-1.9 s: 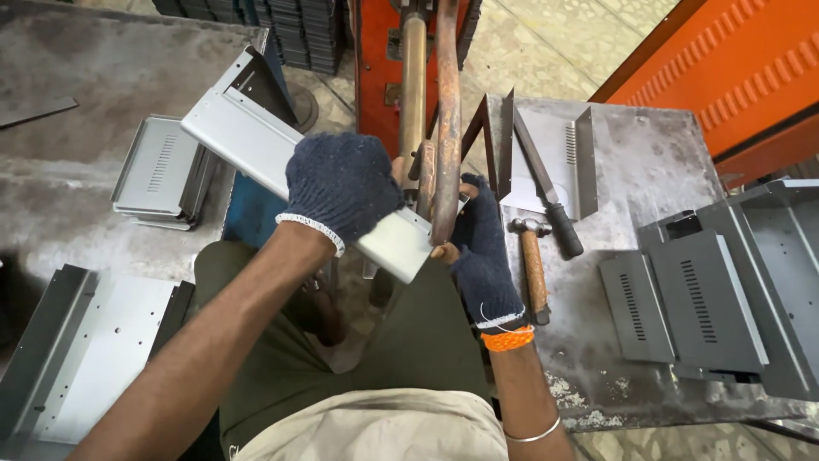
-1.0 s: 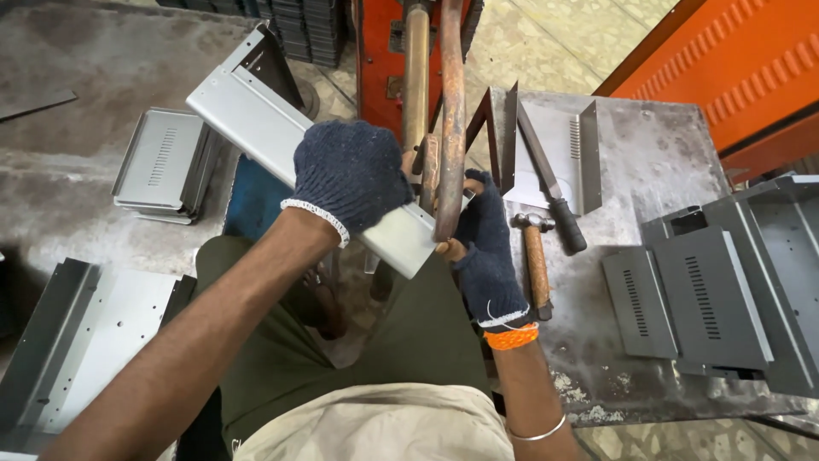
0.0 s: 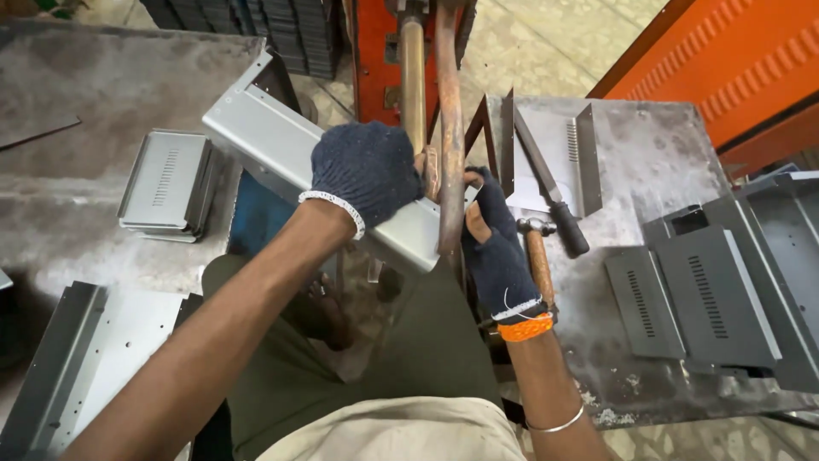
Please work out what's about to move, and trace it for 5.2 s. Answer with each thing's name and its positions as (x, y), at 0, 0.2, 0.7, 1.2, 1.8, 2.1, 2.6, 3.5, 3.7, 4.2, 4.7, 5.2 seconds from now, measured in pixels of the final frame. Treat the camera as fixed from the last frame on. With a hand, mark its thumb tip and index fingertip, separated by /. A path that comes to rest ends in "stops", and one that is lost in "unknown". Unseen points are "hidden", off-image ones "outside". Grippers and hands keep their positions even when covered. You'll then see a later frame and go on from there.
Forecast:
grey sheet-metal chassis: (326, 164) (332, 171) (329, 192) (317, 313) (346, 315) (349, 315) (345, 315) (458, 358) (645, 401) outside (799, 305) (799, 305)
wooden-handled ball-peen hammer: (540, 265) (540, 265) (540, 265) (537, 262) (538, 394) (520, 397) (526, 364) (526, 232) stops
left hand: (414, 179)/(394, 171) (415, 187)/(395, 182) (408, 198)/(383, 201) (385, 274)/(366, 301) (403, 261)/(377, 289) (403, 260)/(373, 286) (401, 263)/(390, 298) (521, 325)/(498, 359) (706, 443)/(689, 434) (636, 390)/(639, 364) (574, 361)/(594, 342) (292, 285)/(274, 273)
right hand: (469, 202)/(458, 169) (461, 220)/(452, 192) (465, 236)/(460, 200) (525, 274)/(538, 257) (534, 392)/(518, 380) (522, 396)/(508, 387) (525, 358)/(515, 343) (595, 282)/(554, 285) outside/(777, 352) outside outside (372, 324)/(367, 284)

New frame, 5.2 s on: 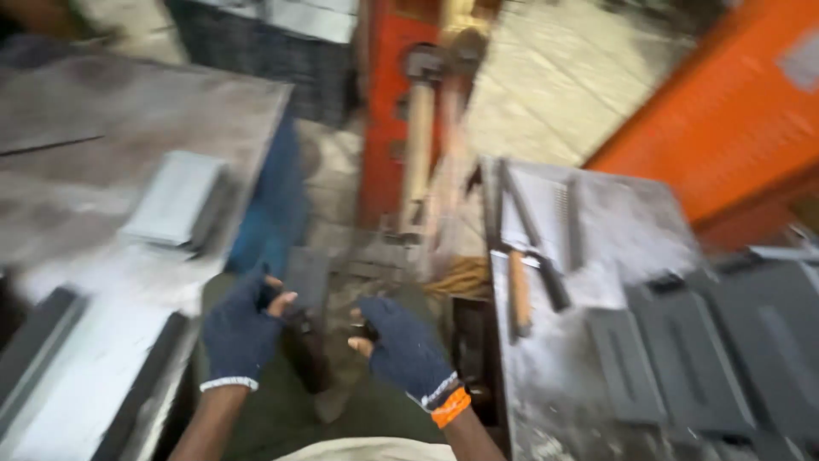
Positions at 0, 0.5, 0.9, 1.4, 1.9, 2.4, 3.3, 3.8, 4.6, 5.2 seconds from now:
grey sheet-metal chassis: (87, 378) (62, 375) (137, 285) (277, 248) (236, 207) (560, 135) (481, 284) (488, 281) (493, 252) (495, 227)
small vented metal panel: (175, 199) (175, 199) (175, 199) (171, 190) (71, 232) (242, 266) (365, 299) (381, 307) (387, 278) (391, 247)
left hand: (288, 304)/(272, 290) (104, 398)/(77, 387) (92, 248)/(116, 200) (195, 220)/(192, 215) (64, 268)/(79, 238) (239, 261)/(285, 264) (338, 289)/(371, 318) (363, 281)/(384, 292) (426, 377)/(370, 252) (433, 338)/(374, 220)
right hand: (360, 346)/(360, 307) (205, 345)/(192, 301) (207, 310)/(193, 259) (307, 302)/(330, 257) (243, 260)/(289, 222) (549, 219)/(564, 209) (464, 349)/(454, 329) (471, 349)/(462, 334) (473, 315)/(469, 296) (482, 281)/(488, 264)

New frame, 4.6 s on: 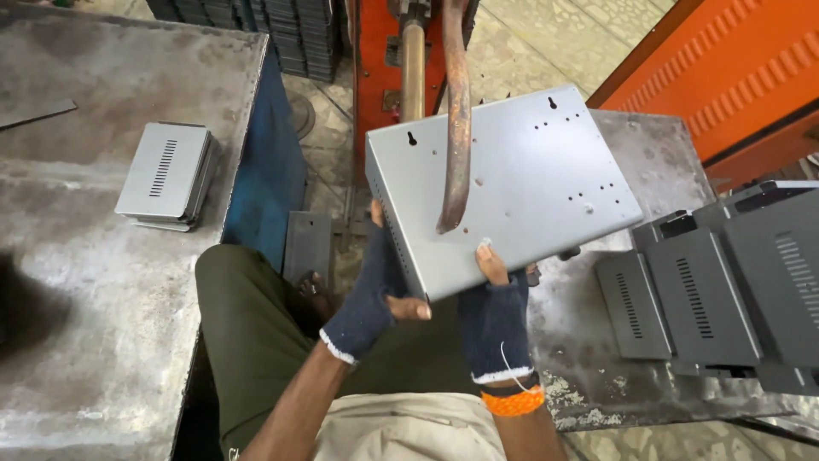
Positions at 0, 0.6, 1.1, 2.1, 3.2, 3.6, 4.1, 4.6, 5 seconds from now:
grey sheet-metal chassis: (502, 190) (503, 163) (504, 159) (503, 154) (500, 186) (503, 168) (510, 172) (506, 163) (502, 167)
small vented metal panel: (392, 224) (394, 192) (397, 186) (393, 186) (472, 279) (464, 269) (469, 278) (491, 272) (489, 271)
left hand: (438, 319)/(372, 198) (442, 282)/(374, 165) (440, 265)/(377, 163) (439, 263)/(373, 158) (395, 220)/(422, 193) (398, 211)/(425, 196) (407, 212)/(425, 205) (434, 256)/(428, 217) (440, 261)/(421, 209)
right hand: (483, 256)/(478, 237) (490, 222)/(495, 204) (493, 212)/(498, 199) (491, 219)/(493, 203) (554, 226)/(547, 218) (552, 229)/(532, 223) (547, 230)/(555, 215) (559, 212)/(552, 213) (555, 199)/(549, 203)

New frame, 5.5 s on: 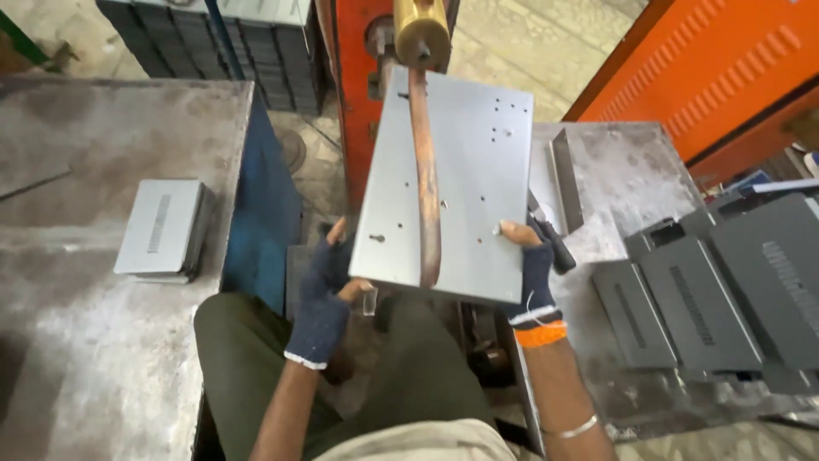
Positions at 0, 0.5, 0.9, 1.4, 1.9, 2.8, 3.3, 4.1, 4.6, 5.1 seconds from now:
grey sheet-metal chassis: (445, 186) (407, 180) (438, 184) (425, 285) (487, 235) (505, 238) (487, 214) (495, 238) (423, 342) (470, 312)
small vented metal panel: (433, 293) (375, 280) (409, 285) (370, 260) (388, 259) (395, 273) (385, 253) (400, 276) (419, 336) (471, 305)
left hand: (378, 280)/(340, 217) (320, 260)/(299, 216) (354, 259)/(311, 207) (391, 252)/(358, 226) (416, 283)/(389, 217) (419, 295)/(393, 228) (407, 263)/(384, 206) (364, 246)/(403, 224) (283, 308)/(325, 285) (359, 303)/(369, 305)
right hand: (507, 233)/(498, 227) (460, 218)/(461, 200) (496, 239)/(482, 224) (470, 263)/(488, 237) (446, 216)/(463, 234) (450, 221)/(470, 245) (443, 201)/(453, 207) (446, 220)/(469, 237) (522, 286)/(509, 302) (546, 280)/(536, 268)

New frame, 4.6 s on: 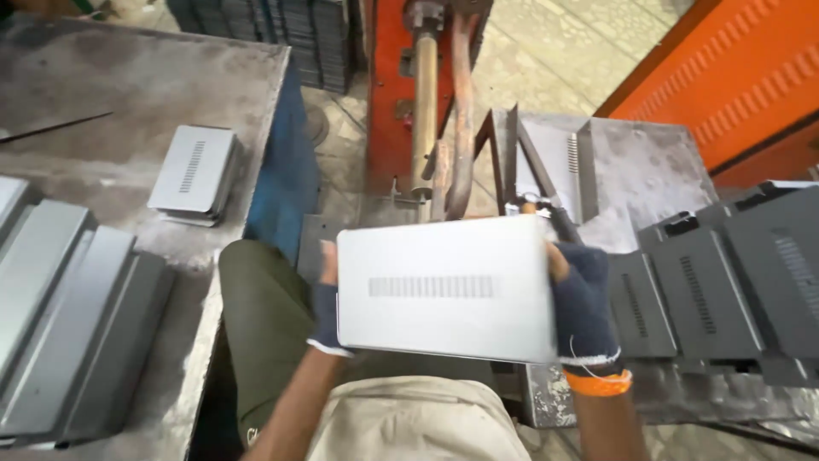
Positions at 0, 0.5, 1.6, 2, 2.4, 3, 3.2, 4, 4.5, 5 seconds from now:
wooden-handled ball-peen hammer: (529, 209) (529, 209) (575, 220) (663, 399) (586, 410) (527, 412) (516, 434) (543, 344) (530, 218) (531, 233)
grey sheet-metal chassis: (445, 292) (491, 277) (500, 300) (514, 280) (509, 268) (510, 265) (512, 260) (466, 281) (397, 268) (359, 173)
small vented metal panel: (443, 287) (492, 271) (503, 291) (519, 272) (519, 258) (520, 252) (519, 247) (505, 267) (491, 275) (463, 230)
left hand: (317, 250)/(356, 235) (384, 259)/(393, 263) (406, 276)/(408, 294) (424, 269)/(431, 289) (424, 272)/(434, 285) (428, 271)/(435, 285) (428, 272)/(436, 277) (411, 269)/(416, 292) (404, 232)/(389, 263) (406, 172)/(386, 177)
right hand: (549, 244)/(534, 261) (569, 252)/(560, 242) (598, 308)/(590, 298) (633, 367)/(635, 361) (525, 405)/(535, 366) (497, 413)/(526, 381) (468, 422)/(503, 383) (531, 355)/(547, 323) (530, 237)/(544, 214) (464, 234)/(483, 179)

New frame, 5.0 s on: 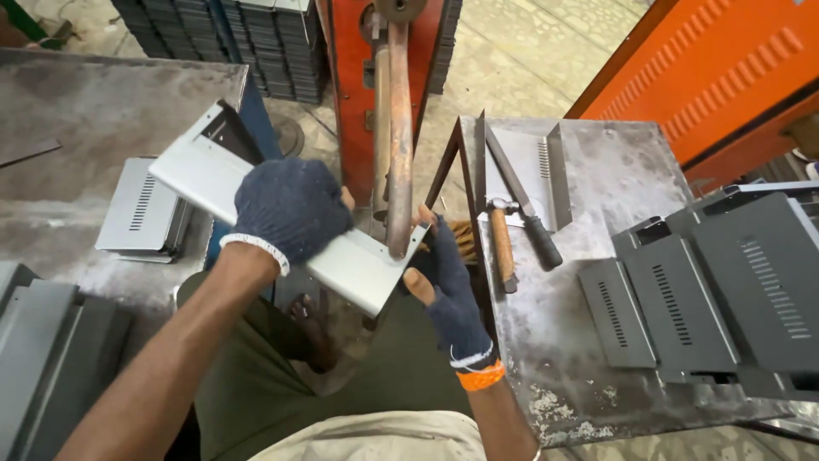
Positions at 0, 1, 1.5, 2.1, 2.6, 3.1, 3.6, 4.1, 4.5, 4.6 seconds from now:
grey sheet-metal chassis: (288, 211) (291, 192) (288, 192) (305, 186) (321, 191) (305, 231) (332, 333) (680, 380) outside outside
small vented metal panel: (407, 262) (415, 237) (418, 228) (419, 222) (422, 236) (414, 281) (474, 354) outside outside outside
left hand: (344, 203)/(325, 209) (348, 189)/(338, 191) (345, 189)/(341, 188) (351, 176)/(341, 175) (361, 188)/(348, 182) (352, 225)/(335, 229) (405, 320)/(378, 358) outside (681, 451)/(721, 414) (665, 430)/(700, 392)
right hand: (403, 271)/(423, 208) (393, 267)/(417, 196) (397, 254)/(416, 199) (426, 218)/(419, 197) (428, 224)/(427, 209) (416, 294)/(429, 231) (525, 324)/(453, 294) outside outside outside

